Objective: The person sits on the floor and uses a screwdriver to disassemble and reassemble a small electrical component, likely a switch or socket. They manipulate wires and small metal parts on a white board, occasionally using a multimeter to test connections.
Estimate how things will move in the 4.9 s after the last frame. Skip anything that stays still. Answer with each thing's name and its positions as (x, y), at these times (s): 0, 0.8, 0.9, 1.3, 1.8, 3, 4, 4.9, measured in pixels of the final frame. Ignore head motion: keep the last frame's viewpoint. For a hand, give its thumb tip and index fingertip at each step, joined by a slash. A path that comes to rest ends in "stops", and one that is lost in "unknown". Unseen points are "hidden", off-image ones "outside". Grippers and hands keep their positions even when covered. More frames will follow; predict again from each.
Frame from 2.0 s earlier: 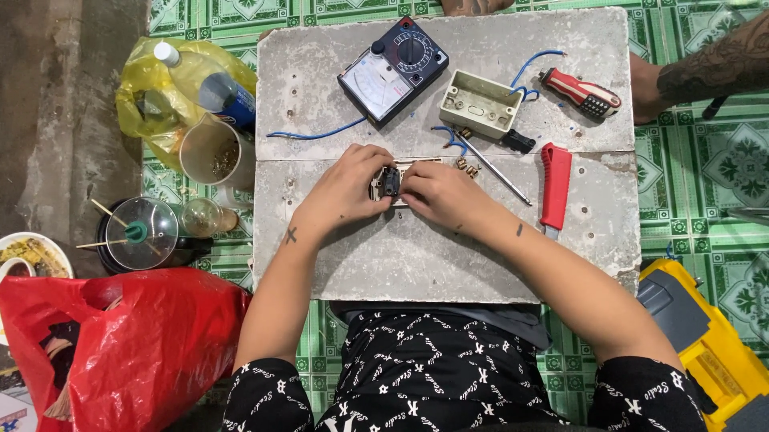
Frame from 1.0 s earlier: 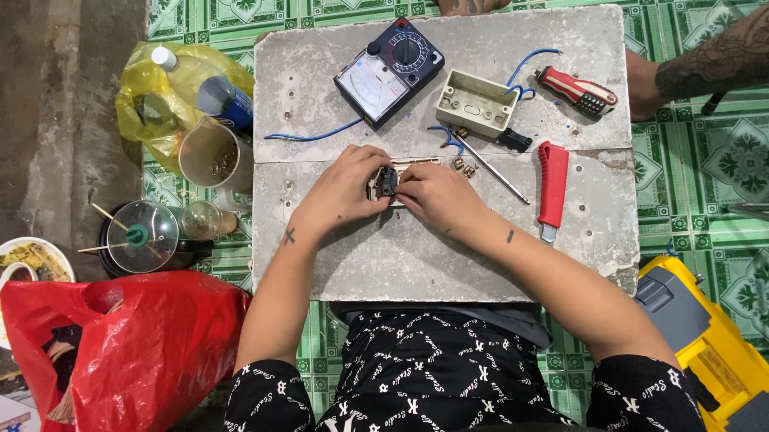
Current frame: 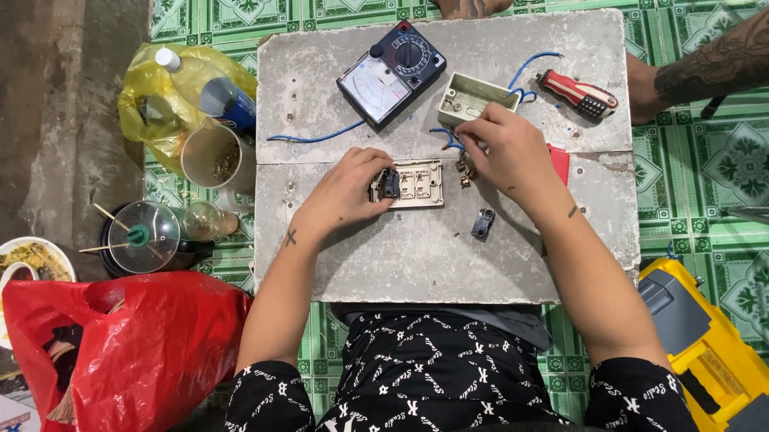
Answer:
right hand: (467, 140)/(464, 132) (489, 167)/(481, 161) (490, 170)/(481, 165) (485, 173)/(479, 169) (457, 169)/(454, 168) (408, 200)/(410, 198) (406, 200)/(409, 199) (409, 201)/(404, 198)

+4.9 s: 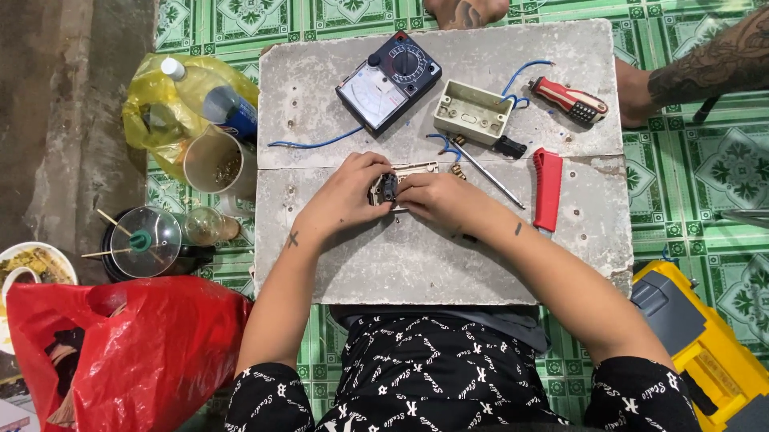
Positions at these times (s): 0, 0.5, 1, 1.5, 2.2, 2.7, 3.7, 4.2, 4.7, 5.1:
metal screwdriver shaft: (487, 174) (476, 164) (473, 167) (442, 155) (432, 183) (449, 165) (420, 194) (416, 193) (411, 199) (408, 200)
left hand: (387, 208)/(388, 171) (387, 210)/(390, 173) (388, 211)/(391, 172) (393, 207)/(395, 168) (388, 168)/(397, 166) (401, 193)/(403, 170) (395, 209)/(393, 196) stops
right hand: (407, 204)/(402, 202) (485, 173)/(493, 169) (490, 178)/(501, 179) (455, 166)/(445, 145) (465, 171)/(408, 179) (434, 173)/(421, 178) (409, 198)/(403, 202) (403, 198)/(400, 192) (401, 199)/(401, 198) (404, 197)/(392, 197)

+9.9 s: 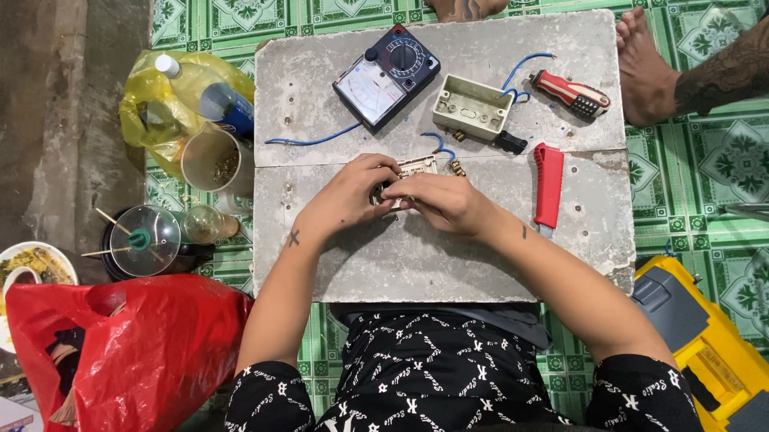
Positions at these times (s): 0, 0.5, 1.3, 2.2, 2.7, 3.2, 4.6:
metal screwdriver shaft: (406, 198) (408, 200) (409, 202) (410, 181) (416, 191) (416, 193) (412, 197)
right hand: (403, 198)/(389, 195) (397, 201)/(396, 203) (401, 200)/(395, 204) (419, 180)/(416, 177) (433, 192)/(435, 189) (432, 194)/(433, 192) (426, 191)/(436, 197)

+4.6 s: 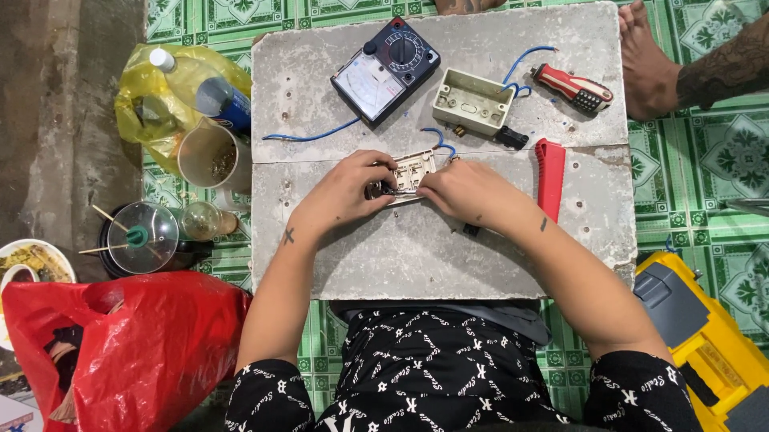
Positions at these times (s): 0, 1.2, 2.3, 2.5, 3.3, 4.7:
metal screwdriver shaft: (412, 194) (420, 189) (429, 187) (429, 187) (444, 183) (444, 182)
right hand: (426, 188)/(436, 195) (427, 195)/(428, 188) stops

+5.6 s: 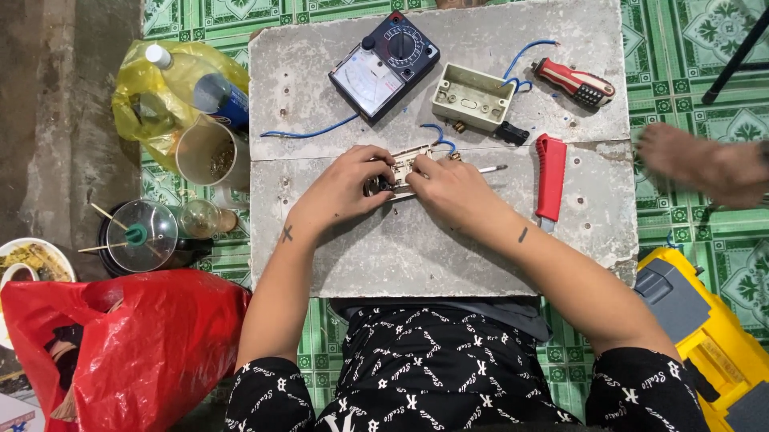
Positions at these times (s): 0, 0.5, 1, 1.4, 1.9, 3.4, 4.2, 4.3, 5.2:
metal screwdriver shaft: (445, 179) (444, 173) (441, 175) (439, 180) (470, 158) (411, 172) (408, 184) (407, 182) (405, 189)
left hand: (388, 198)/(388, 185) (387, 198)/(387, 185) (386, 198)/(388, 184) (384, 199)/(390, 178) (389, 198)/(389, 181) (395, 197)/(382, 189) (396, 197)/(389, 189) (396, 197)/(388, 188) (393, 198)/(403, 167)
right hand: (418, 182)/(421, 181) (412, 184)/(417, 182) (412, 186)/(416, 176) (403, 193)/(407, 188) (437, 169)/(440, 163) (412, 170)/(391, 156) (394, 189)/(391, 186) (397, 187)/(392, 183) (404, 189)/(391, 189)

